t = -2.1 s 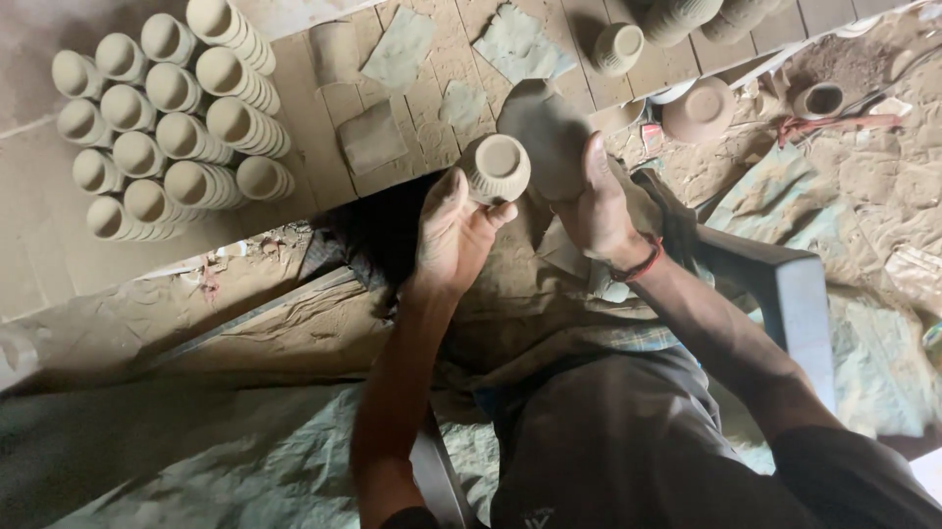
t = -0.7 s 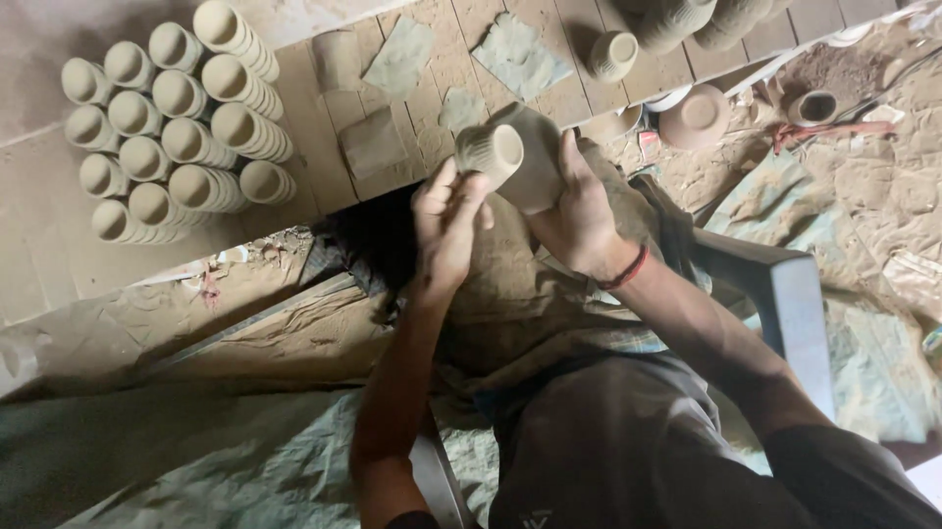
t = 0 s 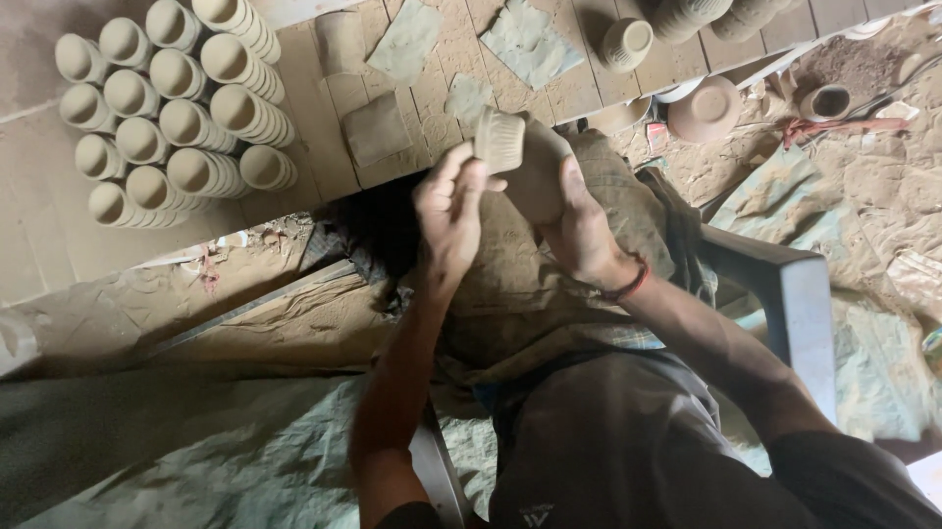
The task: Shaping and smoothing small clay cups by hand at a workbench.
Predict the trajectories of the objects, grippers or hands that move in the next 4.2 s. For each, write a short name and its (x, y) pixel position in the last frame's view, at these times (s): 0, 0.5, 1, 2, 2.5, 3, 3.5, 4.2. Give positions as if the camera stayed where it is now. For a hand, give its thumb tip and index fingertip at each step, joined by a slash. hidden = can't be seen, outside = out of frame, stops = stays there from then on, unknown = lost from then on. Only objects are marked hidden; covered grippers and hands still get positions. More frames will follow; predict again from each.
small ribbed clay cup: (499, 141) (550, 177) (542, 169) (489, 172) (501, 187) (517, 208) stops
grey sandpaper sheet: (539, 170) (562, 122) (560, 125) (554, 166) (571, 178) (590, 190) (590, 194) (581, 197)
left hand: (487, 168)/(489, 141) (538, 198)/(542, 183) (549, 207)/(530, 175) (505, 205)/(463, 132) (504, 221)/(482, 143) (530, 251)/(530, 172) (530, 253)/(534, 174) (533, 245)/(522, 168)
right hand: (570, 159)/(526, 134) (589, 123)/(545, 90) (612, 124)/(557, 111) (617, 133)/(552, 128) (581, 154)/(547, 141) (577, 180)/(543, 154) (564, 241)/(552, 166) (580, 131)/(555, 157)

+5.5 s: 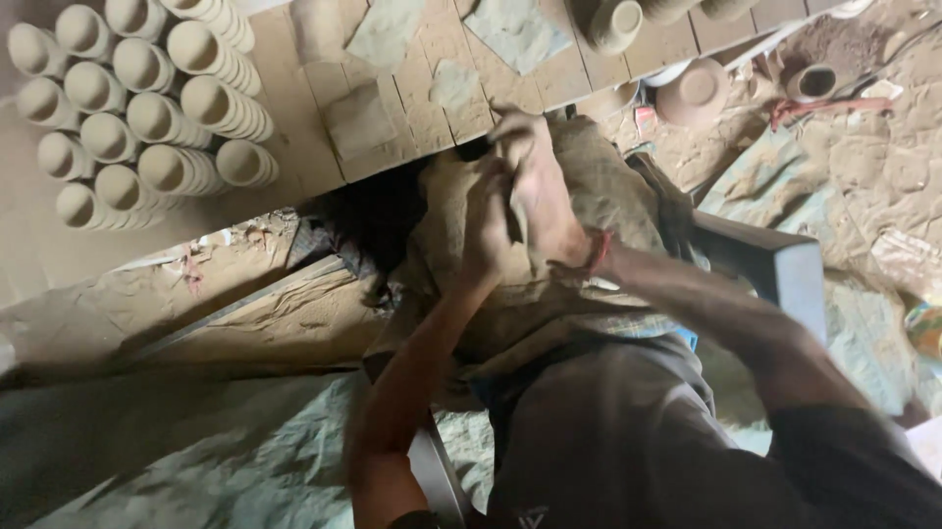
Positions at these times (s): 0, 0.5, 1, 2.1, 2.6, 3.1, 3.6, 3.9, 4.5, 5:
grey sandpaper sheet: (521, 198) (541, 217) (549, 200) (550, 208) (555, 205) (552, 214) (500, 258) (519, 223) (502, 239) (525, 217)
left hand: (528, 195)/(523, 173) (501, 186)/(510, 171) (510, 186)/(508, 170) (508, 186)/(504, 172) (508, 189)/(501, 180) (509, 206)/(515, 192) (607, 186)/(592, 175) (541, 223)/(529, 196) (482, 183)/(490, 178) (491, 181)/(507, 165)
right hand: (529, 165)/(501, 149) (520, 133)/(474, 140) (508, 125)/(484, 146) (529, 126)/(470, 147) (491, 184)/(472, 176) (517, 142)/(487, 155) (483, 231)/(462, 224) (491, 196)/(466, 199) (491, 232)/(481, 210) (471, 217)/(479, 153)

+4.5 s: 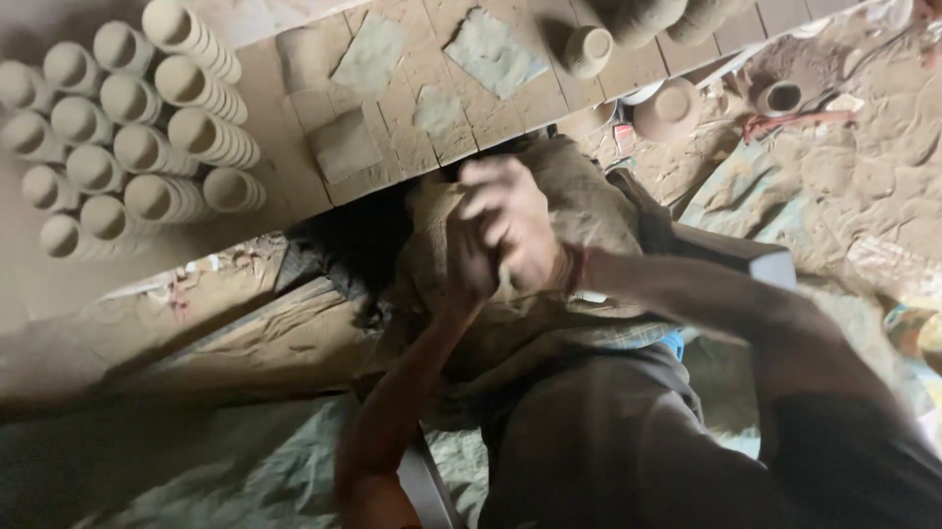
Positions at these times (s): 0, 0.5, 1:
grey sandpaper sheet: (508, 257) (528, 237) (538, 229)
left hand: (485, 207)/(491, 202) (495, 205)/(509, 190) (495, 212)/(512, 189)
right hand: (499, 251)/(487, 231) (478, 238)/(484, 179) (512, 170)/(475, 168)

